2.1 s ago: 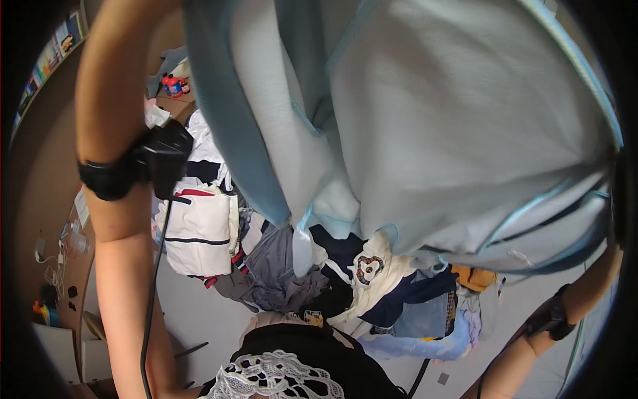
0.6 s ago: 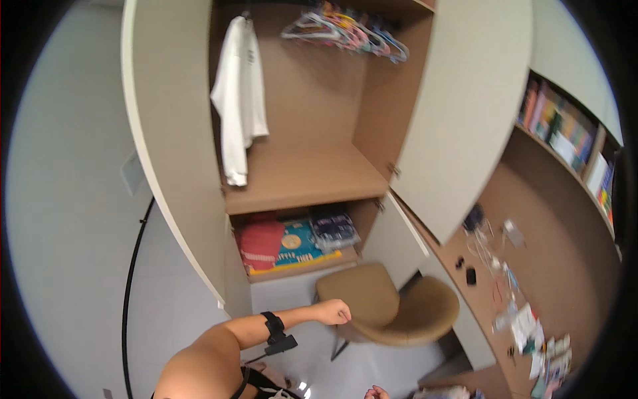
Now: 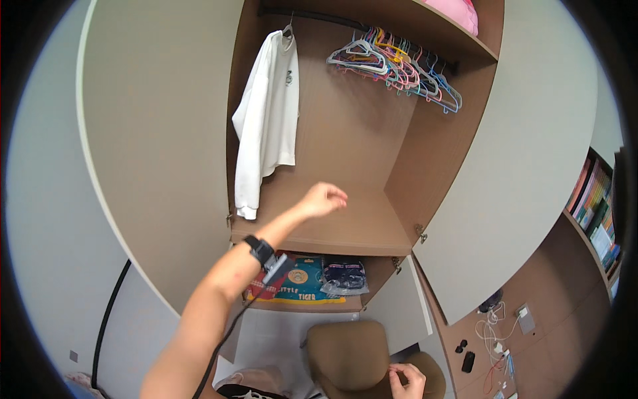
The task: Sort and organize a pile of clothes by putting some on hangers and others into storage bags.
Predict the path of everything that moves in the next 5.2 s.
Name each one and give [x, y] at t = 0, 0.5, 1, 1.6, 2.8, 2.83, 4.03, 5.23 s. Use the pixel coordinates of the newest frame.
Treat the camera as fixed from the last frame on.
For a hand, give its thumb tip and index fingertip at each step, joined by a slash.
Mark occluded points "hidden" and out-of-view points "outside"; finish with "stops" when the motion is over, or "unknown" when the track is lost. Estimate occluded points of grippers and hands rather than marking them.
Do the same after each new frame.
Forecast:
light blue wire hanger: [354, 58] [354, 58] [345, 51] [347, 46] [336, 46] [336, 46] [340, 51] [324, 45]
white plastic hanger: [359, 61] [358, 57] [362, 58] [359, 54] [342, 53] [341, 53] [340, 53] [335, 61]
white plastic hanger: hidden [363, 60] [374, 62] [369, 58] [345, 53] stops
left hand: [345, 202]/[347, 199] [367, 56]/[364, 62] [379, 46]/[376, 53] [383, 47]/[378, 44] [349, 42]/[349, 43] [348, 42]/[348, 42] [343, 45]/[342, 49] [334, 49]/[334, 50]
right hand: [398, 372]/[399, 368] [428, 333]/[430, 330] [420, 294]/[423, 292] [415, 277]/[418, 276] [415, 263]/[416, 263] [415, 263]/[416, 262] [413, 269]/[414, 268] [405, 271]/[406, 270]

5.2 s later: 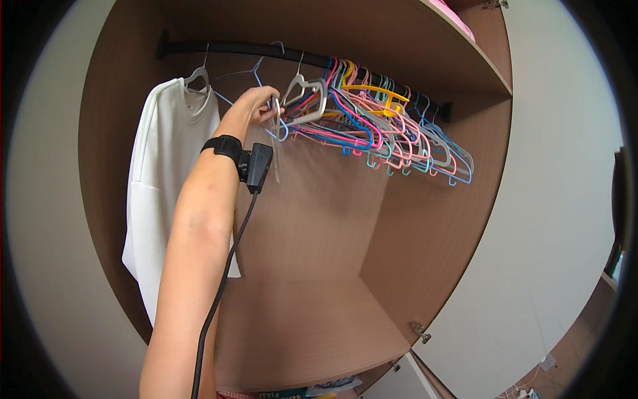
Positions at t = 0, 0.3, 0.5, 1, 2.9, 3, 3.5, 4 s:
light blue wire hanger: [251, 95] [245, 84] [257, 96] [268, 113] [420, 287] [445, 287] [454, 369] [436, 378]
white plastic hanger: [276, 125] [259, 106] [255, 101] [262, 128] [352, 352] [339, 362] [239, 248] [271, 114]
left hand: [276, 101]/[275, 103] [269, 74]/[268, 78] [269, 74]/[262, 78] [263, 82]/[258, 92] [319, 370]/[325, 363] [314, 373]/[316, 372] [252, 243]/[252, 229] [333, 95]/[325, 99]
right hand: outside outside outside outside [413, 294]/[410, 292] [451, 290]/[450, 287] [448, 357]/[445, 356] [438, 372]/[439, 374]

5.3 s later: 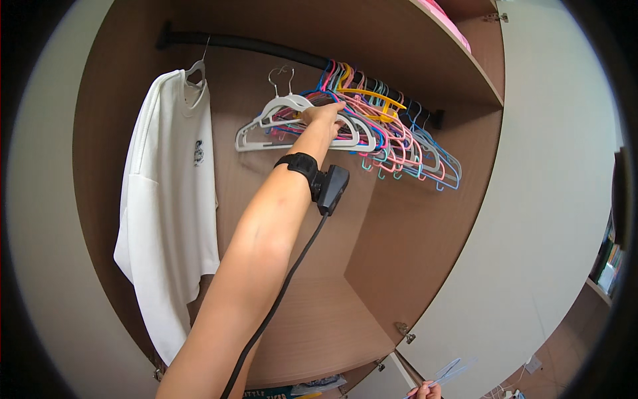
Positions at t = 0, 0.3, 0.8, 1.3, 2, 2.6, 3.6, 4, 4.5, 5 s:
light blue wire hanger: [439, 379] [441, 381] [439, 383] [437, 380] [431, 382] [425, 379] outside hidden hidden hidden
white plastic hanger: [294, 132] [297, 128] [297, 103] [270, 117] [259, 101] [252, 103] outside hidden hidden hidden
white plastic hanger: [311, 123] [318, 120] [313, 99] [285, 113] [275, 101] [267, 102] outside hidden hidden hidden
dark blue hanger: [329, 110] [329, 110] [338, 94] [301, 113] [287, 112] [281, 119] [429, 394] hidden hidden hidden
bright pink hanger: [339, 113] [339, 113] [349, 91] [308, 113] [295, 113] [288, 122] [388, 380] outside hidden hidden
left hand: [342, 103]/[321, 107] [347, 102]/[324, 105] [332, 72]/[330, 73] [307, 97]/[296, 91] [296, 91]/[285, 82] [287, 99]/[290, 86] outside/[396, 397] unknown
right hand: [424, 384]/[423, 384] [424, 386]/[423, 386] [420, 390]/[419, 390] [418, 389]/[416, 390] [413, 389]/[411, 391] [406, 388]/[405, 388] unknown

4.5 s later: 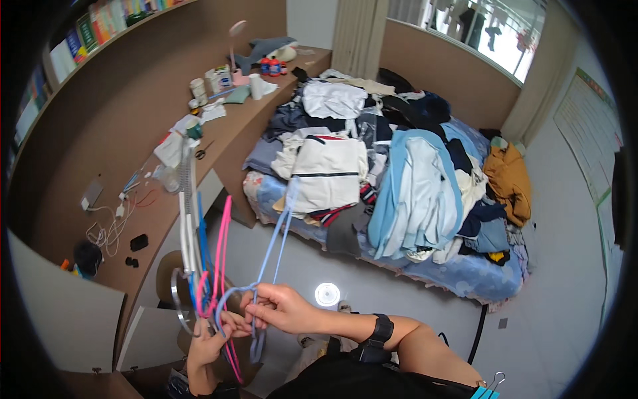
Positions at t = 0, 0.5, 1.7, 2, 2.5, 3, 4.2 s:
light blue wire hanger: [269, 271] [433, 226] [529, 184] [513, 188] [491, 199] [499, 197] hidden
white plastic hanger: [185, 244] [427, 207] [503, 176] [482, 197] [485, 191] stops
white plastic hanger: [193, 244] [425, 211] [505, 175] [483, 195] [479, 192] stops
dark blue hanger: [203, 259] [417, 237] [516, 190] [510, 188] [474, 185] stops
bright pink hanger: [221, 279] [402, 248] [514, 206] [502, 213] [480, 215] [482, 205] [465, 162]
left hand: [227, 323]/[233, 324] [421, 246]/[419, 247] [500, 185]/[503, 191] [484, 199]/[479, 200] [482, 210]/[481, 208] [490, 198]/[491, 201] [405, 165]/[394, 153]
right hand: [251, 307]/[247, 306] [425, 233]/[425, 228] [522, 191]/[524, 189] [508, 195]/[509, 192] [488, 196]/[487, 196] [504, 194]/[501, 194] [475, 160]/[473, 157]

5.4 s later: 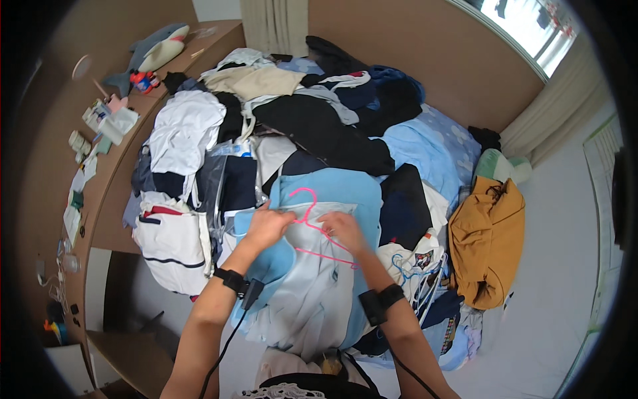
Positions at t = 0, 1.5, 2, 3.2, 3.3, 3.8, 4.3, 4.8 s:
light blue zip hoodie: [309, 261] [300, 256] [292, 264] [297, 274] [292, 277] [288, 285] [289, 287] [288, 281]
bright pink hanger: [311, 237] [299, 189] [299, 197] stops
left hand: [289, 224]/[289, 221] [292, 201]/[286, 173] [248, 321]/[241, 314] [293, 353]/[295, 347] [294, 364]/[299, 355] [297, 364]/[300, 358] [295, 346]/[302, 346] [302, 337]/[305, 339]
right hand: [327, 216]/[324, 223] [322, 302]/[331, 290] [354, 321]/[360, 319] [321, 357]/[321, 347] [306, 361]/[301, 347] [303, 375]/[301, 365] [310, 367]/[306, 348] [313, 364]/[309, 359]

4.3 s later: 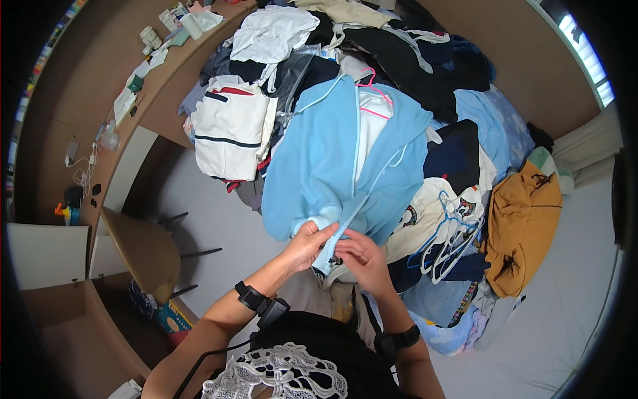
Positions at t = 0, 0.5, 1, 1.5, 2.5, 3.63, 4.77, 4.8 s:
left hand: [336, 225]/[341, 230] [343, 220]/[346, 224] [340, 211]/[337, 216] [343, 217]/[343, 218] [336, 234]/[332, 230] [348, 242]/[347, 232] [325, 278]/[328, 273] [324, 280]/[326, 275]
right hand: [344, 253]/[346, 231] [346, 255]/[345, 245] [344, 262]/[344, 262] [353, 244]/[339, 245] [358, 242]/[360, 234] [360, 246]/[363, 239] [335, 279]/[334, 271] [333, 280]/[332, 273]

